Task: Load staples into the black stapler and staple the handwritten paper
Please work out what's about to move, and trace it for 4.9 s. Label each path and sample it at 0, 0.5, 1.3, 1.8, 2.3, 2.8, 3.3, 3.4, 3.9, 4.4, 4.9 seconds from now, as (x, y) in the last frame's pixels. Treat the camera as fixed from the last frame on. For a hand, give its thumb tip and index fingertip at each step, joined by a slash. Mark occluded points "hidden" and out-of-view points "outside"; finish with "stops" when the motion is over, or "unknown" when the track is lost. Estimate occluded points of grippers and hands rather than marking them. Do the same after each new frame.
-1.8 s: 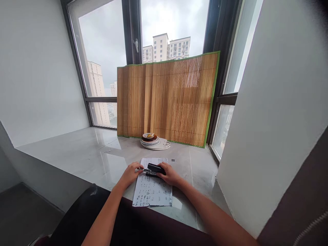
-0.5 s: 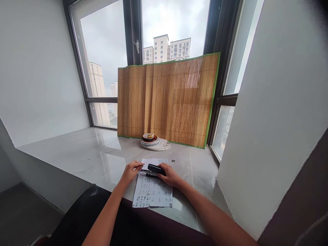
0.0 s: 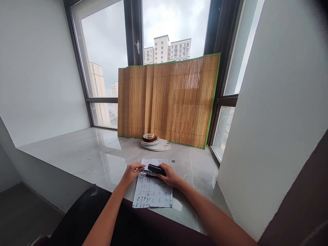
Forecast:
black stapler: (156, 171) (156, 171) (156, 171) (156, 171) (156, 171) (156, 171) (156, 171) (156, 171) (156, 172) (154, 173) (161, 165)
left hand: (144, 168)/(146, 166) (144, 169)/(146, 170) (143, 170)/(145, 170) (144, 170)/(145, 170) (144, 170)/(145, 171) (141, 171)/(143, 170) (141, 171)/(143, 169) (140, 171)/(142, 169) (146, 174)/(147, 173) (147, 173)/(145, 169) (148, 174)/(149, 168)
right hand: (158, 175)/(157, 172) (158, 175)/(157, 172) (158, 175)/(157, 172) (158, 175)/(157, 171) (158, 175)/(157, 172) (158, 175)/(157, 172) (158, 175)/(157, 171) (158, 176)/(157, 171) (157, 174)/(156, 171) (156, 173)/(155, 170) (162, 166)/(162, 163)

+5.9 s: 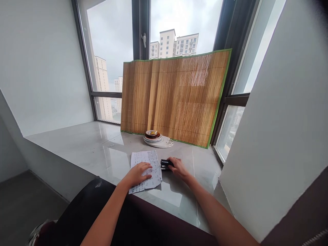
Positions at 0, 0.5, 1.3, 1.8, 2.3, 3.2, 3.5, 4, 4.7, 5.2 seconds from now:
black stapler: (167, 165) (166, 165) (160, 169) (155, 169) (152, 171) (153, 172) (164, 169) (144, 163) (140, 173) (140, 173)
handwritten paper: (146, 170) (145, 168) (146, 170) (149, 170) (149, 170) (149, 170) (149, 170) (146, 174) (146, 174) (144, 179)
left hand: (151, 175)/(153, 168) (150, 180)/(155, 173) (150, 185)/(163, 179) (154, 189)/(159, 179) (155, 189)/(159, 180) (154, 189)/(159, 180) (153, 187)/(158, 176) (139, 162)/(141, 165) (139, 162)/(141, 166) (134, 160)/(136, 164)
right hand: (170, 166)/(166, 163) (169, 167)/(166, 164) (166, 170)/(160, 166) (163, 170)/(155, 164) (162, 171)/(155, 165) (163, 174)/(155, 167) (175, 168)/(168, 162) (150, 166)/(148, 160) (182, 158)/(179, 159) (143, 161)/(142, 155)

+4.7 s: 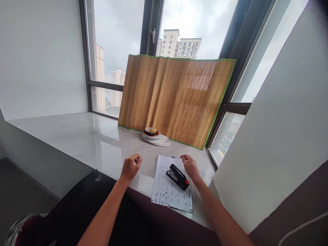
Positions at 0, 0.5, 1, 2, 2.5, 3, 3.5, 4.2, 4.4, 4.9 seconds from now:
black stapler: (177, 177) (177, 177) (177, 177) (159, 167) (160, 167) (161, 167) (163, 165) (164, 162) (165, 163) (167, 165)
handwritten paper: (172, 184) (142, 175) (146, 175) (158, 177) (160, 179) stops
left hand: (141, 158)/(141, 162) (136, 156)/(138, 160) (135, 156)/(136, 160) (147, 173)/(148, 165) (147, 172)/(147, 165) (147, 173)/(147, 163) (148, 168)/(147, 159) (140, 159)/(144, 157) (141, 162)/(144, 157) (144, 156)/(145, 152)
right hand: (181, 157)/(177, 158) (141, 157)/(140, 152) (145, 158)/(144, 151) (159, 169)/(156, 160) (169, 160)/(163, 159) (168, 160)/(163, 158) (159, 167)/(159, 162) (162, 167)/(155, 166) (161, 167)/(155, 167) (158, 167)/(159, 161)

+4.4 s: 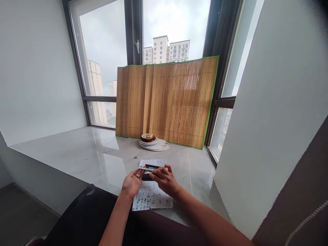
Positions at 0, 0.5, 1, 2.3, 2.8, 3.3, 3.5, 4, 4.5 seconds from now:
black stapler: (150, 172) (156, 172) (157, 170) (157, 170) (158, 174) (156, 176) stops
strip of staples: (135, 158) (135, 158) (135, 158) (133, 160) (133, 171) (141, 176) stops
left hand: (137, 171)/(140, 165) (138, 165)/(139, 161) (149, 173)/(153, 166) (134, 162)/(134, 162) (139, 171)/(137, 166) (142, 177)/(144, 175) stops
right hand: (156, 174)/(149, 175) (155, 174)/(156, 168) (149, 179)/(149, 181) (164, 164)/(162, 164) (157, 178)/(153, 171) (156, 180)/(152, 172) stops

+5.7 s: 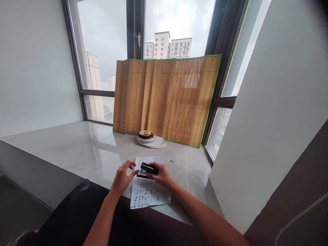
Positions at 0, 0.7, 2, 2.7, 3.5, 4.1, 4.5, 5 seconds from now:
black stapler: (149, 171) (153, 177) (140, 176) (140, 176) (174, 168) (173, 177) (164, 180) (161, 181)
handwritten paper: (150, 184) (155, 190) (142, 186) (157, 186) (149, 184) (148, 179) stops
left hand: (137, 170)/(136, 167) (137, 170)/(138, 172) (127, 164)/(127, 167) (141, 181)/(144, 173) (144, 181)/(148, 176) (158, 195)/(162, 184) (160, 204)/(165, 191) (162, 205)/(167, 192)
right hand: (146, 177)/(147, 168) (154, 183)/(155, 177) (139, 164)/(141, 155) (155, 157)/(152, 154) (177, 169)/(174, 165) (172, 182)/(170, 177) (157, 173)/(160, 179) (158, 170)/(161, 179)

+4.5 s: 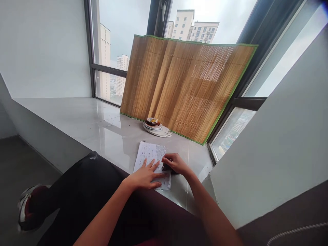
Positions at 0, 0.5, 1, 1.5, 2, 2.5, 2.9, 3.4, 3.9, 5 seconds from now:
black stapler: (169, 166) (164, 166) (163, 166) (165, 168) (170, 166) (171, 147) (157, 155) stops
left hand: (161, 186)/(167, 176) (163, 187)/(168, 178) (163, 188)/(168, 178) (162, 188)/(167, 176) (164, 187)/(168, 174) (161, 180)/(163, 168) (161, 179)/(162, 173) (160, 178)/(164, 175) (160, 173)/(163, 172) (146, 160)/(141, 151)
right hand: (162, 159)/(163, 164) (162, 157)/(163, 165) (162, 157)/(164, 165) (160, 161)/(161, 164) (164, 164)/(166, 165) (172, 147)/(173, 149) (159, 155)/(159, 153) (164, 150)/(162, 151) (173, 150)/(171, 158) (170, 152)/(173, 159)

